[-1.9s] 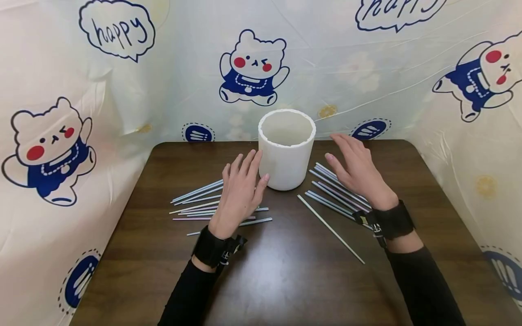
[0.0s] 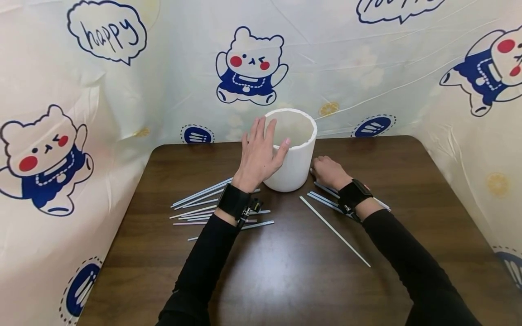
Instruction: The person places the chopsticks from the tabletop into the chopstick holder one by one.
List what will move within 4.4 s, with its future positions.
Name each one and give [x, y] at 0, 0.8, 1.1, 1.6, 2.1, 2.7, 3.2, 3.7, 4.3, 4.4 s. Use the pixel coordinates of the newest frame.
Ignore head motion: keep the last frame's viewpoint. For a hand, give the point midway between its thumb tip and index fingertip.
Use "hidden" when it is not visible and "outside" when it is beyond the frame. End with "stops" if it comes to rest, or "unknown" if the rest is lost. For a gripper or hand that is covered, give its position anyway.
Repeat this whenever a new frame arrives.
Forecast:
light blue plastic chopstick: hidden [358, 156] [371, 116] [358, 51] [304, 53] [289, 86] [288, 104] [287, 117] [286, 128] [286, 129]
right hand: [314, 170] [334, 122] [357, 72] outside outside [292, 40] [289, 61] [286, 77] [285, 94] [285, 96]

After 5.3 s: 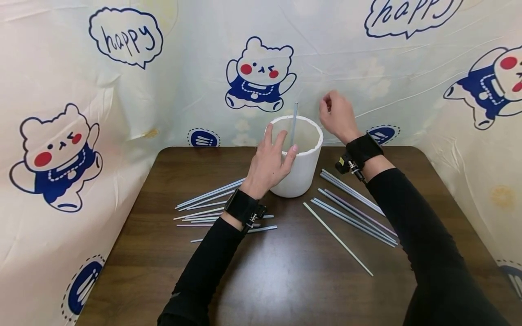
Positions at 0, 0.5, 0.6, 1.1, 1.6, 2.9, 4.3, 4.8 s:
pale green plastic chopstick: [356, 192] hidden hidden hidden [354, 189] [390, 79] [307, 110] [303, 130]
right hand: [322, 101] [324, 154] [324, 161] [323, 171] [326, 171] [385, 30] [308, 69] [302, 97]

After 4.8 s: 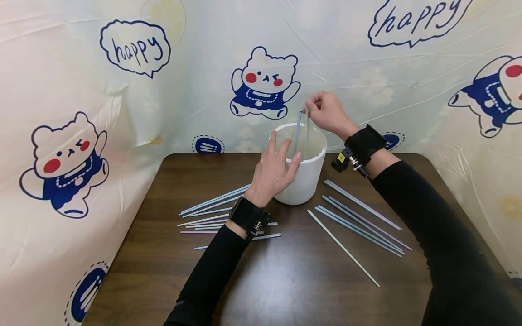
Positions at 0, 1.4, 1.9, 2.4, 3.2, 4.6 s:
pale green plastic chopstick: [308, 137] [296, 141] stops
purple plastic chopstick: [363, 204] [363, 204] [363, 204] [363, 204] [364, 199] [353, 123]
right hand: [307, 104] [315, 113] [326, 159] [329, 181] [331, 174] [356, 58]

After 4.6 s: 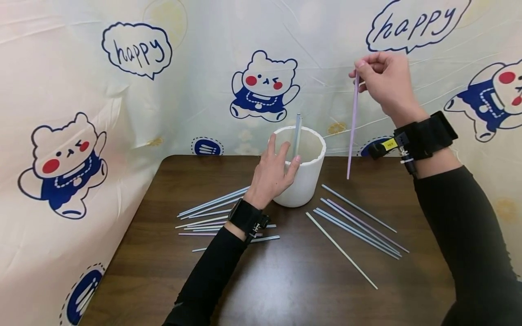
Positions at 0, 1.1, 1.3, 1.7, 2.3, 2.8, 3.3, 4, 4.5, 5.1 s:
purple plastic chopstick: [353, 125] [315, 123] [310, 131] [305, 140] [301, 147] stops
light blue plastic chopstick: [359, 208] [359, 208] [359, 208] [359, 208] [359, 208] [359, 208] [359, 208] [359, 208] [358, 198] [360, 172]
right hand: [355, 63] [319, 86] [312, 96] [305, 111] [304, 119] [306, 122] [326, 148] [326, 188] [328, 177] [332, 140]

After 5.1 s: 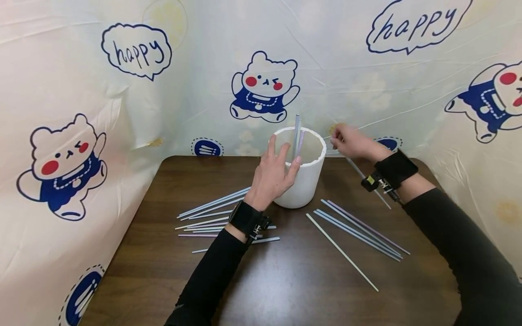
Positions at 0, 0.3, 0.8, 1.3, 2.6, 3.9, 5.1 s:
light blue plastic chopstick: [360, 174] [369, 156] [337, 98] [304, 102] [292, 141] stops
purple plastic chopstick: [368, 226] [368, 226] [368, 226] [368, 226] [368, 226] [368, 226] [363, 191]
right hand: [332, 141] [341, 110] [341, 34] [313, 50] [290, 117] [332, 197] [337, 161]

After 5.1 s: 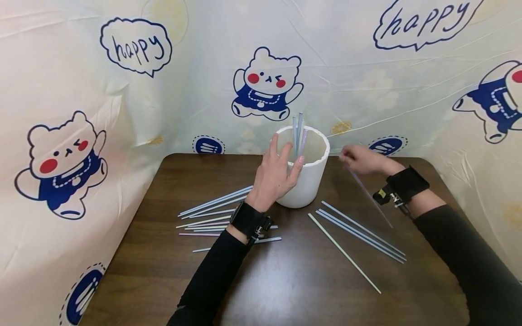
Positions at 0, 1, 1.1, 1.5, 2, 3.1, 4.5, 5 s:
purple plastic chopstick: [368, 193] [361, 112] [354, 103] [334, 104] [319, 123] [307, 143] stops
right hand: [341, 160] [374, 56] [374, 47] [345, 64] [322, 89] [307, 120] [328, 184] [326, 206]

